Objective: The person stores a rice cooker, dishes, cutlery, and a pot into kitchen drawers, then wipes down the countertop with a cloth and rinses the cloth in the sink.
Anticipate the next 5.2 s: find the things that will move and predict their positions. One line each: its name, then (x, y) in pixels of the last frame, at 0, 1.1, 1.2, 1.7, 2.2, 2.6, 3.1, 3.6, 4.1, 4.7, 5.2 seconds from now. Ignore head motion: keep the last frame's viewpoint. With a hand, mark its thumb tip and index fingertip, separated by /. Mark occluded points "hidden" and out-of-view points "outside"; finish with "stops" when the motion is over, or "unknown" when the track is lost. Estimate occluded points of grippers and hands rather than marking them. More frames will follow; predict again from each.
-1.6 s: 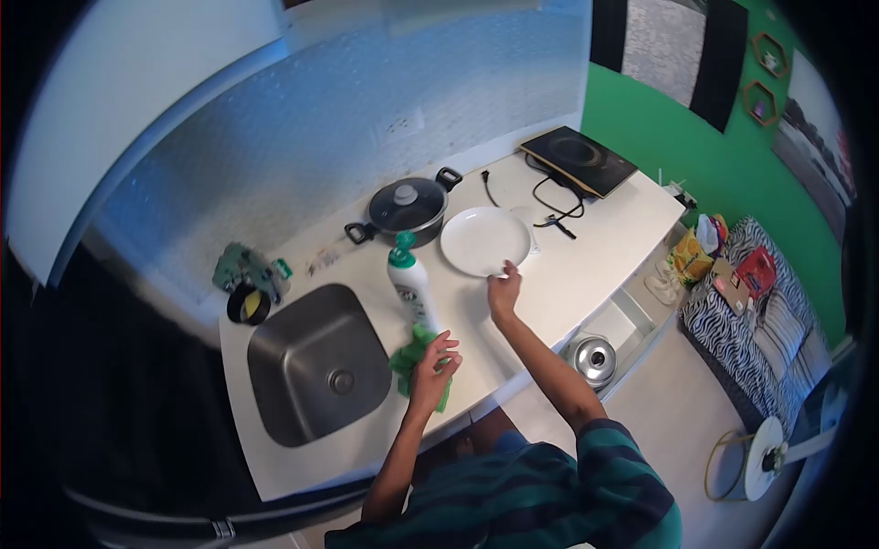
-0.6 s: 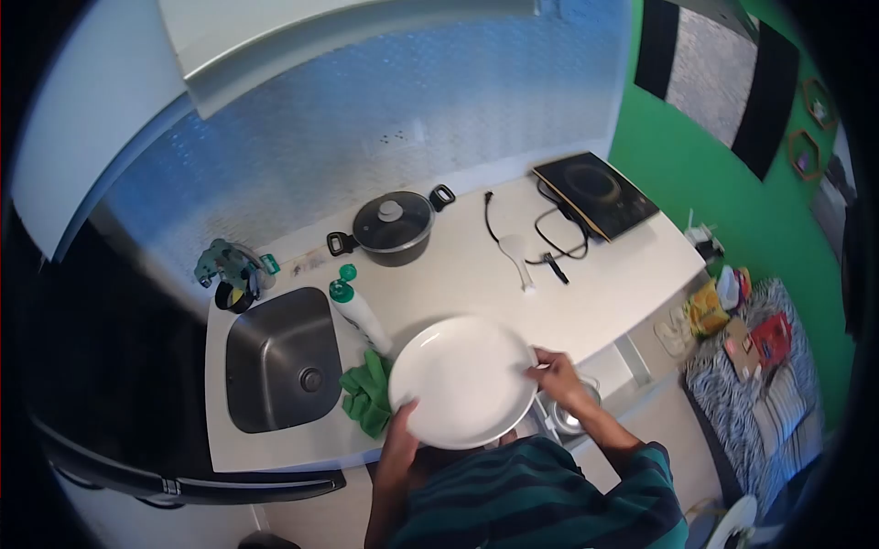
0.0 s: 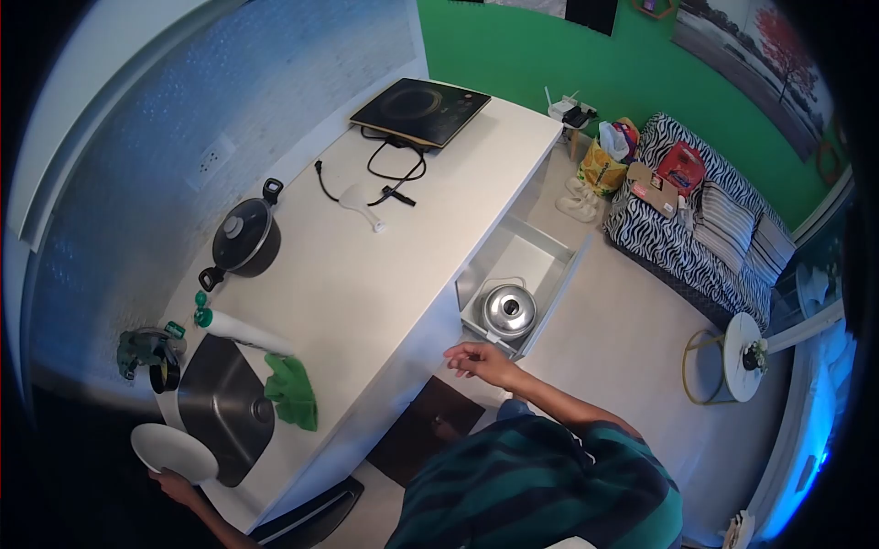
large white plate: (174, 454) (431, 316) (444, 307) (535, 271) (548, 261) (538, 254) (538, 238) (549, 232) hidden hidden hidden
stack of white plates: hidden hidden hidden (554, 144) (554, 144) (544, 180) (548, 168) (543, 192) (541, 209) (531, 183) hidden
wide dish drawer: hidden (517, 214) (520, 216) (542, 211) (560, 250) (560, 250) (560, 250) (560, 250) (560, 250) (545, 209) (531, 181)
left hand: (159, 469)/(151, 470) (474, 359)/(440, 355) (485, 351)/(455, 350) (552, 305)/(535, 309) (549, 282)/(536, 291) (531, 266)/(517, 275) (530, 251)/(518, 254) (528, 242)/(533, 248) (548, 267)/(540, 275) (566, 247)/(535, 236) (503, 218)/(480, 203)
right hand: (456, 364)/(446, 356) (541, 232)/(524, 216) (547, 235)/(530, 221) (574, 211)/(565, 210) (570, 224)/(566, 232) (543, 215)/(540, 214) (554, 201)/(547, 198) (553, 214)/(545, 208) (544, 218)/(544, 207) (590, 179)/(577, 158) (554, 158)/(541, 132)

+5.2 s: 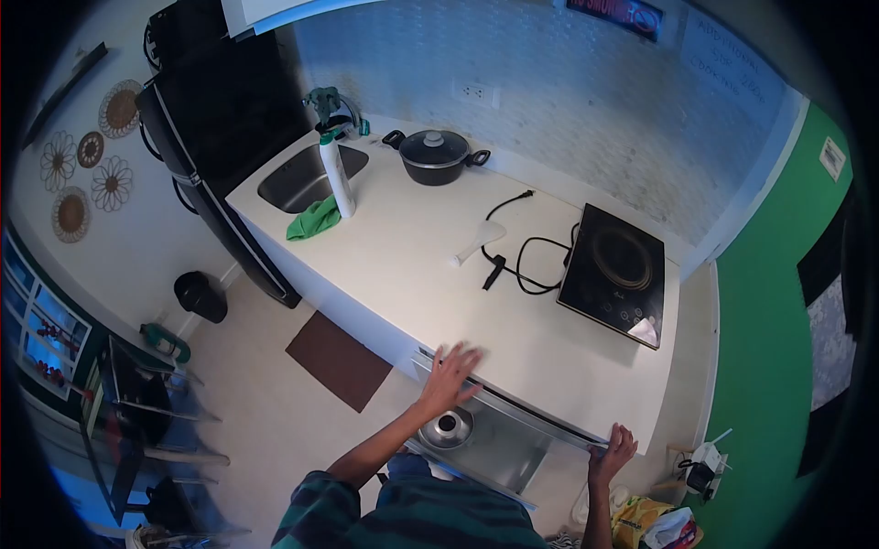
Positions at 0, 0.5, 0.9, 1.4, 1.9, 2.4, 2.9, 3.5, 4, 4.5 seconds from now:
white rice paddle: (479, 240) (471, 235) (480, 316) (455, 387) (450, 396) (469, 392) (439, 448) (440, 416) (467, 460) (493, 499)
wide dish drawer: (511, 408) (500, 401) (492, 396) (504, 426) (458, 509) stops
shallow white utensil drawer: hidden hidden hidden hidden hidden (504, 438) (490, 453) stops
clear plastic cutlery box: hidden hidden hidden hidden hidden hidden (440, 384) (440, 384) (434, 398) (427, 405)
left hand: (475, 383)/(477, 350) (462, 264)/(457, 252) (452, 351)/(456, 354) (443, 418)/(445, 413) (434, 430)/(425, 436) (444, 424)/(441, 415) (414, 469)/(404, 468) (427, 445)/(421, 451) (418, 440)/(425, 428) (483, 444)/(485, 413)
right hand: (592, 450)/(619, 426) (504, 425)/(521, 407) (505, 424)/(522, 404) (530, 440)/(535, 430) (569, 426)/(561, 415) (503, 465)/(514, 467) (474, 522)/(486, 508) (465, 434)/(470, 423) (500, 453)/(504, 449) (560, 463)/(577, 458)

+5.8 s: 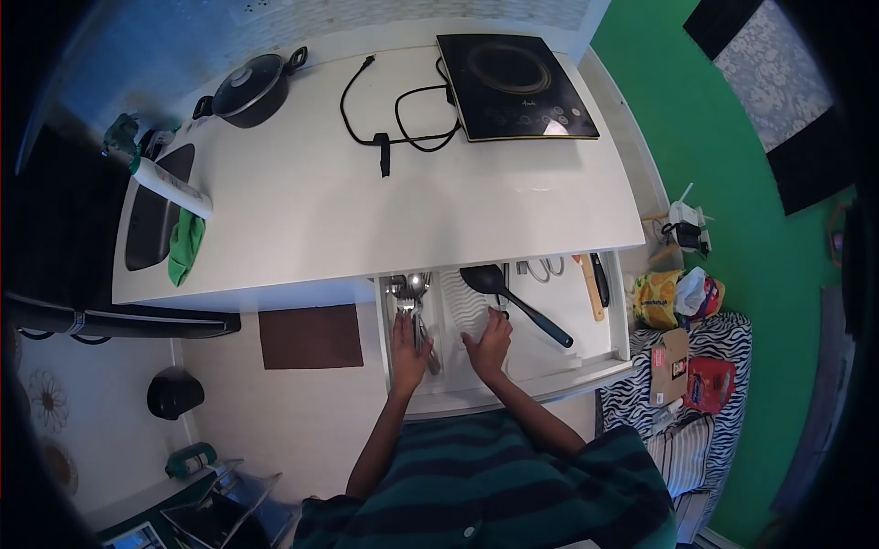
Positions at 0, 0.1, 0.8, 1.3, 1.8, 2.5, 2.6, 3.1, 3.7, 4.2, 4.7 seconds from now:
bunch of steel spoons and forks: (416, 313) (417, 313) (416, 318) (416, 318) (409, 300) (462, 349) (461, 348) (405, 310) (414, 319) stops
white slotted tray insert: (463, 310) (463, 311) (408, 346) (390, 331) (364, 359) (413, 320) (411, 304) hidden hidden hidden hidden
clear plastic box lid: hidden hidden (471, 298) (471, 298) (471, 298) (471, 298) (471, 298) (471, 298) (480, 300) (488, 302) (496, 304)
left hand: (431, 339)/(407, 314) (435, 343)/(412, 317) (404, 354)/(412, 343) (391, 352)/(387, 337) (359, 371)/(352, 351) (411, 335)/(397, 313) (411, 329)/(391, 306) (408, 339)/(397, 319) (471, 299)/(449, 291) (487, 310)/(465, 296) (491, 312)/(468, 299)
right hand: (469, 333)/(490, 308) (469, 336)/(489, 311) (445, 344)/(445, 334) (460, 318)/(477, 300) (405, 330)/(424, 294) (450, 357)/(458, 339) (451, 357)/(459, 340) (420, 331)/(428, 305) (491, 314)/(511, 294) (501, 317)/(515, 294) (508, 329)/(500, 307)

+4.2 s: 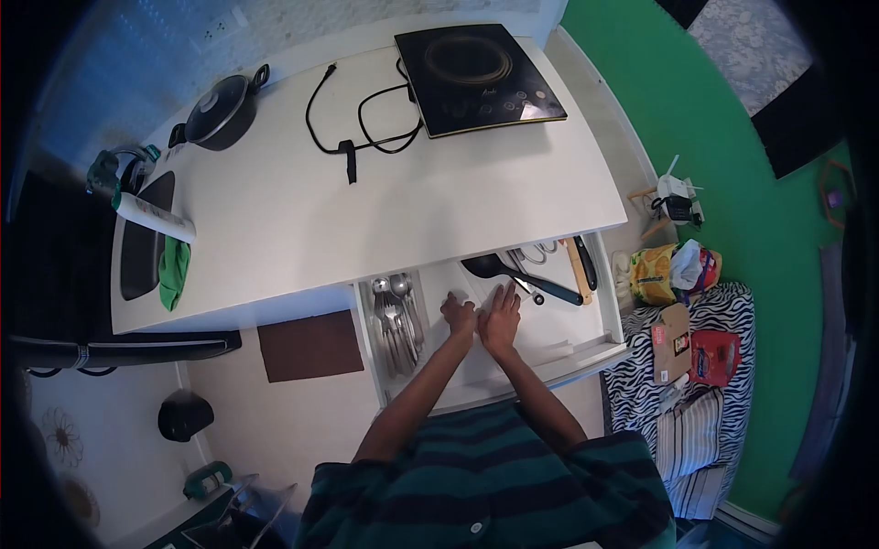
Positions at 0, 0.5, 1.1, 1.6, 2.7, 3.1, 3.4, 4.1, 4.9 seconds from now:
white rice paddle: (545, 353) (545, 353) (520, 359) (464, 314) (438, 295) (442, 297) (436, 322) stops
clear plastic box lid: (470, 296) (478, 298) (406, 306) (396, 327) (403, 317) (406, 318) (394, 322) (398, 333) (398, 333)
black ladle with teal handle: (519, 276) (519, 276) (519, 276) (519, 276) (519, 276) (519, 276) (519, 276) (494, 296) (482, 310)
left hand: (471, 304)/(449, 293) (474, 306)/(451, 296) (425, 340)/(417, 324) (394, 389)/(380, 374) (402, 366)/(385, 344) (393, 353)/(379, 330) (405, 356)/(394, 328) (480, 336)/(464, 316) (474, 290)/(447, 266)
right hand: (485, 311)/(496, 286) (494, 321)/(483, 300) (543, 361)/(536, 349) (464, 341)/(468, 332) (424, 315)/(431, 318) (435, 318)/(441, 321) (425, 334)/(434, 333) (509, 307)/(508, 297) (513, 261)/(514, 243)

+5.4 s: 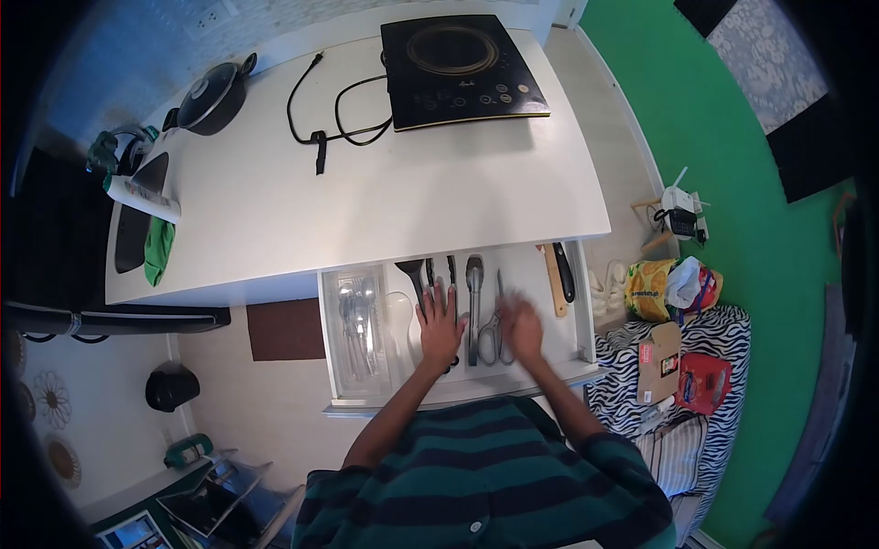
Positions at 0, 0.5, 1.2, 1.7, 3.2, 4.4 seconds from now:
shallow white utensil drawer: (456, 327) (456, 327) (456, 327) (456, 327) (440, 264) hidden
grey-handled scissors: (496, 329) (506, 321) (494, 308) (487, 306) hidden hidden
wooden spatula: (554, 281) (555, 281) (531, 294) (531, 294) hidden hidden
black spatula: (564, 273) (564, 273) (550, 285) (545, 281) hidden hidden
small red knife: hidden (546, 266) (529, 315) (504, 296) hidden hidden
left hand: (467, 320)/(454, 288) (506, 353)/(516, 322) (520, 354)/(539, 335) (518, 354)/(525, 324) (364, 309)/(339, 268) (253, 171)/(234, 155)
right hand: (502, 319)/(501, 295) (530, 308)/(539, 290) (548, 320)/(563, 295) (537, 327)/(548, 297) (524, 279)/(548, 238) (351, 147)/(349, 146)

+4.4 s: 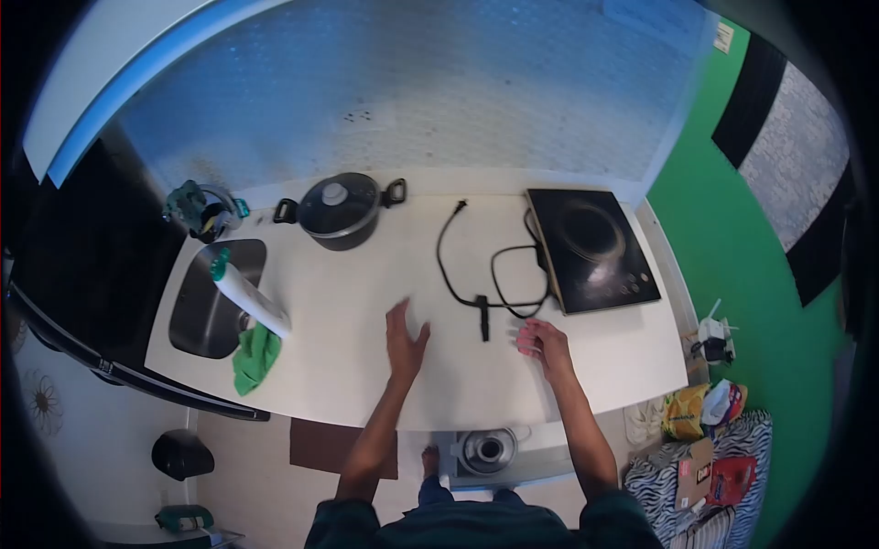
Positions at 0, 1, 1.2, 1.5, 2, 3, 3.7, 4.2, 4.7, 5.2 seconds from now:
black two-handled pot: (339, 211) (344, 226) (369, 243) (512, 340) (551, 393) (563, 461) (562, 427) (560, 426) (584, 419) hidden
glass pot lid: (336, 200) (342, 217) (365, 242) (526, 364) (570, 407) (567, 459) (563, 427) (560, 426) (583, 420) hidden
deep cookware drawer: (511, 457) (511, 457) (511, 457) (511, 457) (511, 457) (511, 457) (511, 457) (511, 457) (523, 443) hidden
left hand: (424, 324)/(406, 302) (311, 230)/(292, 228) (328, 272)/(305, 260) (457, 376)/(408, 344) (525, 388)/(485, 371) (529, 453)/(517, 450) (551, 411)/(545, 400) (546, 408)/(532, 400) (476, 481)/(463, 495) (452, 440)/(465, 439)
right hand: (536, 327)/(529, 323) (401, 199)/(409, 190) (450, 223)/(455, 199) (605, 345)/(617, 307) (614, 392)/(625, 393) (588, 455)/(597, 457) (565, 443)/(573, 455) (565, 448)/(575, 458) (586, 460)/(591, 463) (586, 416)/(580, 419)

